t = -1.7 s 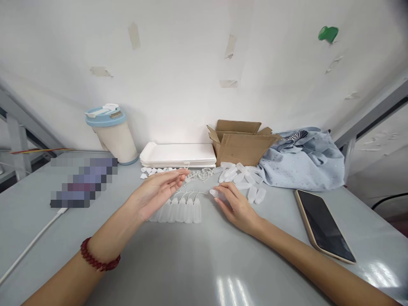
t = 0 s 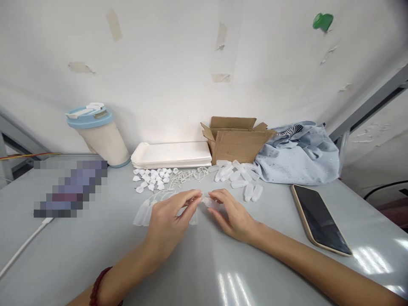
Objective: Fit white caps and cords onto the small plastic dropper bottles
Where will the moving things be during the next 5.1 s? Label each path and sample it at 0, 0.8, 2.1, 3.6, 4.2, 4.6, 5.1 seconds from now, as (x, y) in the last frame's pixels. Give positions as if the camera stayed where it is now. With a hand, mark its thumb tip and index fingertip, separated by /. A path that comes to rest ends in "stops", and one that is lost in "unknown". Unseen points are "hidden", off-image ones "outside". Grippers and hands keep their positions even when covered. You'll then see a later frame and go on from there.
small translucent dropper bottle: (209, 201) (213, 208) (209, 212) (203, 214) stops
white cap ring with cord: (202, 198) (205, 205) (198, 208) (204, 200) (203, 197) stops
left hand: (199, 200)/(203, 196) (205, 205)/(207, 206) (203, 209)/(205, 215) (202, 218)/(209, 204) (201, 219)/(206, 204) (201, 221)/(206, 206) (175, 188)/(176, 191)
right hand: (212, 211)/(207, 195) (213, 216)/(207, 202) (211, 217)/(204, 205) (209, 208)/(204, 204) (210, 211)/(201, 205) (209, 211)/(201, 205) (234, 179)/(222, 169)

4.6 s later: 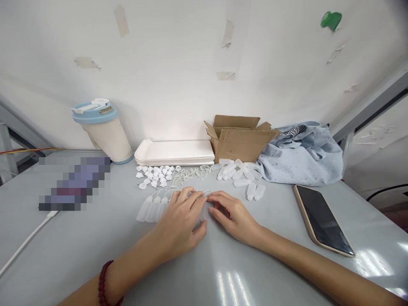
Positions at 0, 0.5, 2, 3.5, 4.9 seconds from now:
small translucent dropper bottle: hidden (227, 174) (222, 194) (215, 201) (213, 209)
white cap ring with cord: hidden (177, 176) (203, 198) (210, 197) (212, 196)
left hand: (203, 218)/(209, 204) (178, 185)/(179, 188) (200, 199)/(203, 205) (203, 206)/(212, 200) (208, 215)/(214, 199)
right hand: (212, 208)/(204, 202) (237, 178)/(225, 168) (221, 200)/(216, 192) (218, 209)/(212, 195) (219, 200)/(212, 200)

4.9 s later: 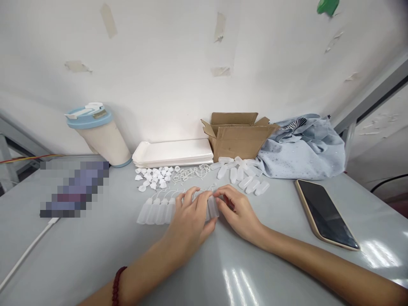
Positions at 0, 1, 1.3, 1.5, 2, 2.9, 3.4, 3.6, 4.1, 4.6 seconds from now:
small translucent dropper bottle: hidden hidden (219, 174) (219, 174) (223, 176) (226, 187) (226, 193) (225, 192) stops
white cap ring with cord: hidden hidden hidden hidden (186, 162) (212, 188) (221, 194) (219, 192) stops
left hand: (209, 214)/(213, 198) (188, 186)/(187, 182) (191, 186)/(190, 182) (189, 183)/(190, 176) (185, 177)/(184, 165) (198, 196)/(208, 192) (211, 219)/(217, 198) (210, 220)/(216, 198) (209, 222)/(219, 204) (209, 221)/(218, 206)
right hand: (219, 199)/(212, 199) (233, 182)/(218, 177) (230, 184)/(214, 178) (231, 184)/(214, 181) (229, 183)/(217, 181) (225, 189)/(222, 184) (226, 194)/(215, 180) (223, 194)/(215, 177) (216, 200)/(216, 185) (217, 199)/(217, 188)

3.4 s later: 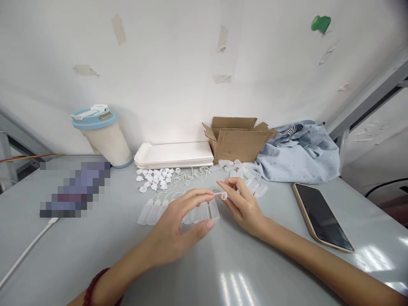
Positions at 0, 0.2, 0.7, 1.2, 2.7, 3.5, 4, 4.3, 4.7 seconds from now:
small translucent dropper bottle: (226, 195) (225, 194) (223, 196) (223, 196) (225, 207) (220, 216) (229, 221) (230, 206) (219, 209)
white cap ring with cord: (221, 196) (220, 194) (218, 196) (218, 196) (219, 210) (219, 200) (226, 203) (228, 193) hidden
left hand: (211, 219)/(218, 199) (211, 221)/(217, 199) (209, 222)/(220, 205) (210, 221)/(219, 207) (212, 221)/(219, 205) (210, 219)/(224, 204) (224, 226)/(234, 208) (226, 213)/(232, 199) (219, 214)/(223, 200)
right hand: (226, 195)/(215, 181) (223, 195)/(216, 179) (216, 202)/(217, 187) (217, 201)/(217, 190) (220, 214)/(216, 200) (217, 204)/(209, 209) (223, 207)/(244, 220) (234, 194)/(247, 212) (241, 186)/(234, 179)

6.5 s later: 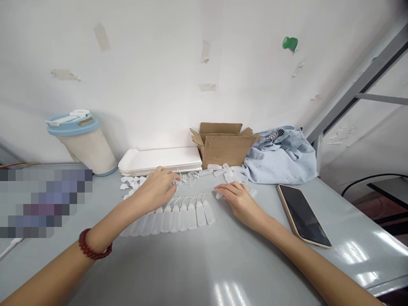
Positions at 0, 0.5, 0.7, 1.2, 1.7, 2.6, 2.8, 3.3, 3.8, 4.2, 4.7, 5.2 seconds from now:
small translucent dropper bottle: (220, 194) (219, 195) (220, 194) (217, 202) (219, 204) (219, 213) (217, 207) (217, 201) (219, 207) (216, 209) stops
white cap ring with cord: (178, 179) (179, 180) (178, 181) (209, 196) (213, 193) (211, 198) (209, 196) (212, 192) (217, 194) (214, 194) (214, 194) hidden
left hand: (176, 184)/(181, 183) (175, 183)/(179, 183) (178, 182)/(178, 187) (205, 196)/(210, 198) (212, 218)/(221, 201) (217, 205)/(216, 215) (216, 201)/(220, 210) (209, 201)/(213, 206) (223, 214)/(222, 202) (219, 216)/(217, 202) (218, 217)/(216, 206) (216, 215)/(215, 207)
right hand: (230, 196)/(215, 192) (226, 197)/(215, 193) (224, 197)/(216, 190) (221, 209)/(215, 197) (220, 211)/(215, 193) (217, 218)/(216, 204) (217, 217)/(216, 199) (218, 209)/(215, 199) (217, 203)/(218, 198) (220, 201)/(214, 199) (219, 206)/(211, 204) (218, 208)/(211, 204)

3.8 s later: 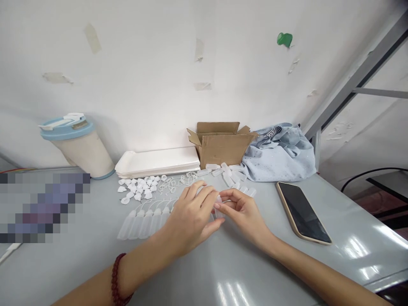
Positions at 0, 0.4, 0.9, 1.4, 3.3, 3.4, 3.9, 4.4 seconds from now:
small translucent dropper bottle: hidden hidden hidden hidden (238, 184) (233, 185) (226, 186) (235, 183)
white cap ring with cord: hidden hidden hidden hidden hidden (173, 185) (169, 176) (160, 174)
left hand: (221, 214)/(220, 201) (218, 216)/(216, 202) (217, 217)/(215, 206) (215, 215)/(214, 206) unknown
right hand: (215, 203)/(216, 198) (219, 201)/(213, 199) (218, 206)/(210, 204) (216, 208)/(210, 204) (237, 183)/(230, 182) (234, 184)/(227, 182) (221, 191)/(219, 186) (228, 179)/(223, 181)

